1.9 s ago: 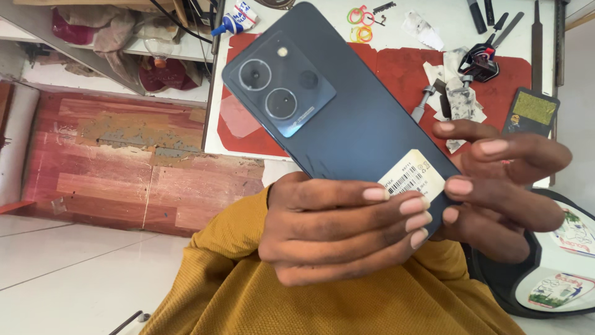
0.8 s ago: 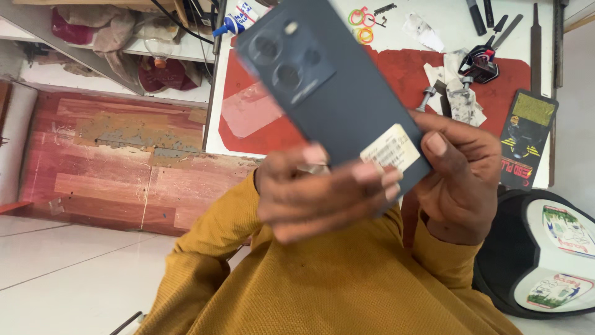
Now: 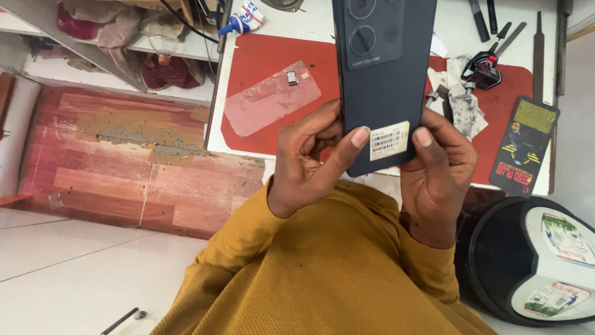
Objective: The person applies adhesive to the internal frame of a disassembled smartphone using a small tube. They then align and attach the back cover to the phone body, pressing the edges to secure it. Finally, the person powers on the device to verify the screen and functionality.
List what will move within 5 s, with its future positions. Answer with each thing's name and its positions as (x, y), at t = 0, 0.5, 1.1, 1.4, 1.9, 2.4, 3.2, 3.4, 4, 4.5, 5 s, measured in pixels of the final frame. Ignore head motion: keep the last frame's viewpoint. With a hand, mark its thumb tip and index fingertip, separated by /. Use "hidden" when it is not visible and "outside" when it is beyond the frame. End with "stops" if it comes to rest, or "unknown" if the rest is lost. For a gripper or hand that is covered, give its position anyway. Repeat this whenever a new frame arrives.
dark blue smartphone: (383, 70) (394, 82) (395, 97) (387, 104) (387, 114) (391, 124) (396, 157) (399, 156) (389, 156) (378, 96) (389, 107)
left hand: (362, 134)/(367, 112) (358, 111)/(358, 74) (361, 115)/(362, 96) (360, 109)/(364, 113) (374, 138)/(381, 110) (373, 149)/(382, 116) (382, 171)/(392, 145) (382, 174)/(393, 147) (371, 166)/(383, 136) (375, 134)/(368, 79) (398, 160)/(372, 86)
right hand: (425, 133)/(412, 108) (408, 144)/(405, 116) (415, 141)/(397, 127) (409, 139)/(402, 118) (405, 144)/(400, 127) (411, 154)/(405, 142) (425, 91)/(421, 107) (411, 96)/(420, 112) (408, 112)/(424, 77) (373, 137)/(402, 84) (404, 125)/(386, 87)

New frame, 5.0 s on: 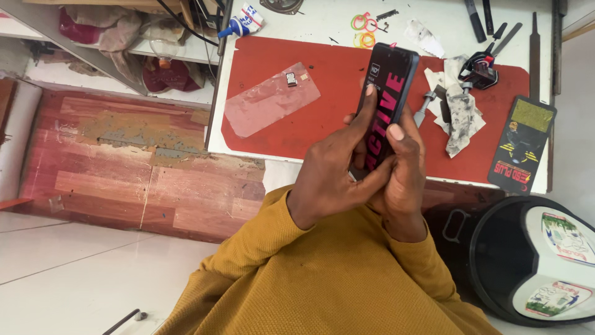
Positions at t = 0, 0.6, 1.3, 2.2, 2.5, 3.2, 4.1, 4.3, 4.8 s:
dark blue smartphone: (383, 110) (394, 115) (375, 114) (350, 105) (354, 105) (366, 92) (365, 94) stops
left hand: (393, 162)/(366, 89) (330, 106)/(334, 87) (341, 84)/(349, 59) (324, 72)/(339, 51) (325, 73)/(338, 49) (331, 83)/(351, 65) (334, 89)/(349, 68) (345, 100)/(349, 69) (351, 104)/(350, 72)
right hand: (399, 127)/(380, 89) (436, 121)/(390, 85) (413, 113)/(369, 101) (332, 150)/(364, 84) (355, 133)/(367, 78) (350, 139)/(391, 69) (353, 137)/(394, 67) (368, 126)/(392, 67) (363, 118)/(397, 68)

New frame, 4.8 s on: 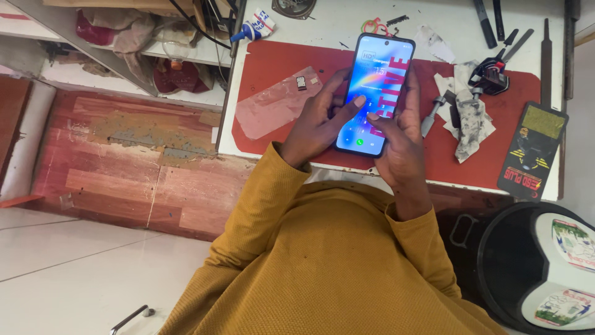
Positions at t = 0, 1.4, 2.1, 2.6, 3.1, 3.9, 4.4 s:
left hand: (360, 101)/(359, 70) (358, 123)/(355, 67) (360, 129)/(355, 68) (359, 122)/(356, 69) (364, 117)/(357, 67) (367, 111)/(363, 80) (366, 107)/(362, 78)
right hand: (371, 116)/(406, 66) (373, 128)/(406, 68) (374, 130)/(405, 70) (376, 125)/(405, 69) (381, 118)/(406, 68) (380, 108)/(404, 70) (379, 110)/(405, 69)

